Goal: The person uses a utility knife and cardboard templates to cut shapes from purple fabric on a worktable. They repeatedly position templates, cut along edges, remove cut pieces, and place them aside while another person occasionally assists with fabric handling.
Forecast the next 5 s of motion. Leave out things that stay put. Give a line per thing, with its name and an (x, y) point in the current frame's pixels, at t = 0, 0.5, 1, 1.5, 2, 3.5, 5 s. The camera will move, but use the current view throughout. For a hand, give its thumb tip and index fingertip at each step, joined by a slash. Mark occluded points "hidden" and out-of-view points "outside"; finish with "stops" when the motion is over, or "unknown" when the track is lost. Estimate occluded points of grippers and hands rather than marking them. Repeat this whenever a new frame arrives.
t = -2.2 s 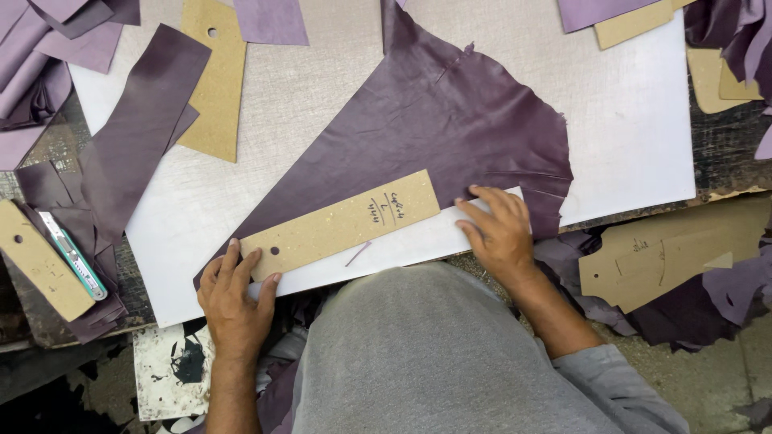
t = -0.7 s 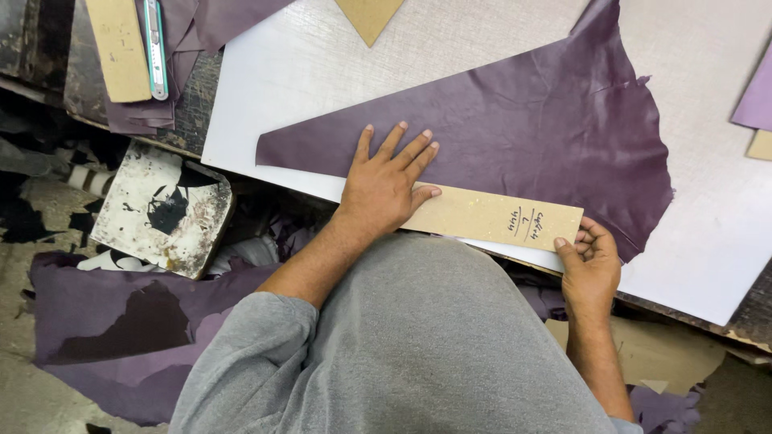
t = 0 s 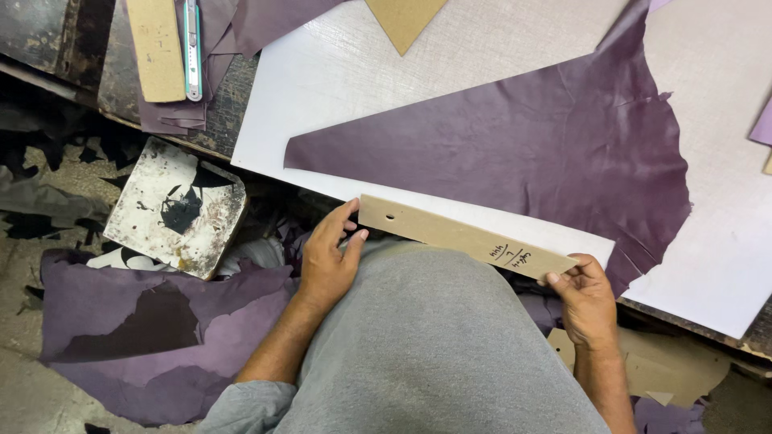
long cardboard template with handwriting and hole: (466, 240) (420, 217) (445, 174) (433, 172) (517, 190) (561, 189) (552, 187)
left hand: (364, 234)/(355, 200) (318, 177)/(315, 174) (359, 130)/(349, 120) (357, 183)/(348, 146) (438, 218)/(439, 183) (478, 209)/(479, 179) (577, 237)/(578, 226)
right hand: (550, 271)/(557, 257) (508, 248)/(521, 224) (506, 218)/(513, 196) (511, 216)/(509, 195) (602, 219)/(589, 200) (620, 218)/(632, 187) (595, 202)/(628, 175)

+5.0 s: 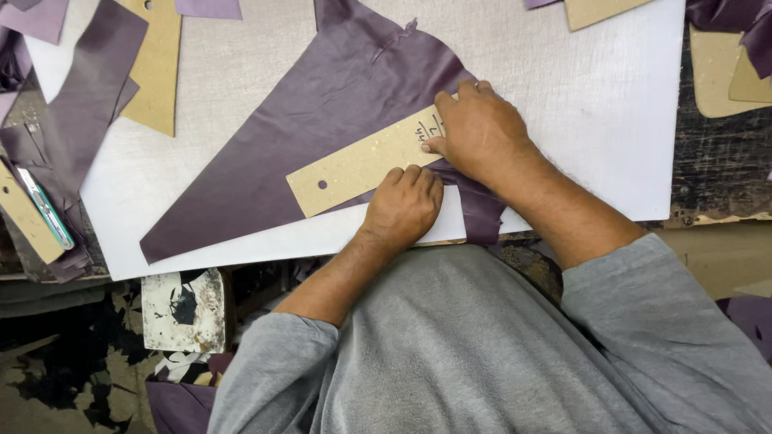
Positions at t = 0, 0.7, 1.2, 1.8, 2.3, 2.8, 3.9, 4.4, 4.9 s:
long cardboard template with handwriting and hole: (376, 160) (388, 157) (393, 162) (398, 158) (404, 155) (399, 153) (421, 149) (406, 155) (400, 158)
teal utility knife: (46, 209) (46, 209) (46, 209) (46, 209) (46, 209) (46, 209) (36, 194) (41, 165) (421, 95)
left hand: (433, 192)/(431, 180) (333, 213)/(321, 179) (338, 216)/(331, 186) (336, 215)/(333, 182) (337, 217)/(332, 187) (317, 222)/(308, 201) (52, 196)/(15, 183) (44, 170)/(42, 161) (438, 96)/(445, 85)
right hand: (427, 151)/(447, 107) (428, 168)/(450, 103) (442, 174)/(457, 106) (442, 171)/(455, 126) (427, 163)/(471, 118) (428, 168)/(473, 112) (425, 168)/(472, 124) (419, 175)/(461, 130) (403, 184)/(443, 136)

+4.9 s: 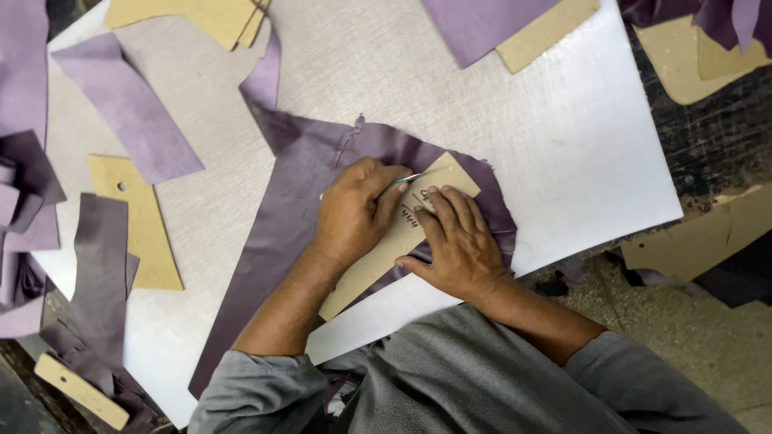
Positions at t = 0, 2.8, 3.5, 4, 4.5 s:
long cardboard template with handwriting and hole: (388, 241) (358, 219) (379, 242) (382, 251) (385, 241)
teal utility knife: (386, 188) (285, 308) (378, 298) (444, 232) (377, 279)
left hand: (401, 188)/(404, 175) (291, 299)/(289, 278) (400, 287)/(394, 268) (468, 226)/(469, 192) (407, 271)/(406, 242)
right hand: (400, 264)/(421, 206) (335, 204)/(315, 181) (407, 221)/(409, 209) (383, 235)/(393, 215) (391, 217)/(376, 228)

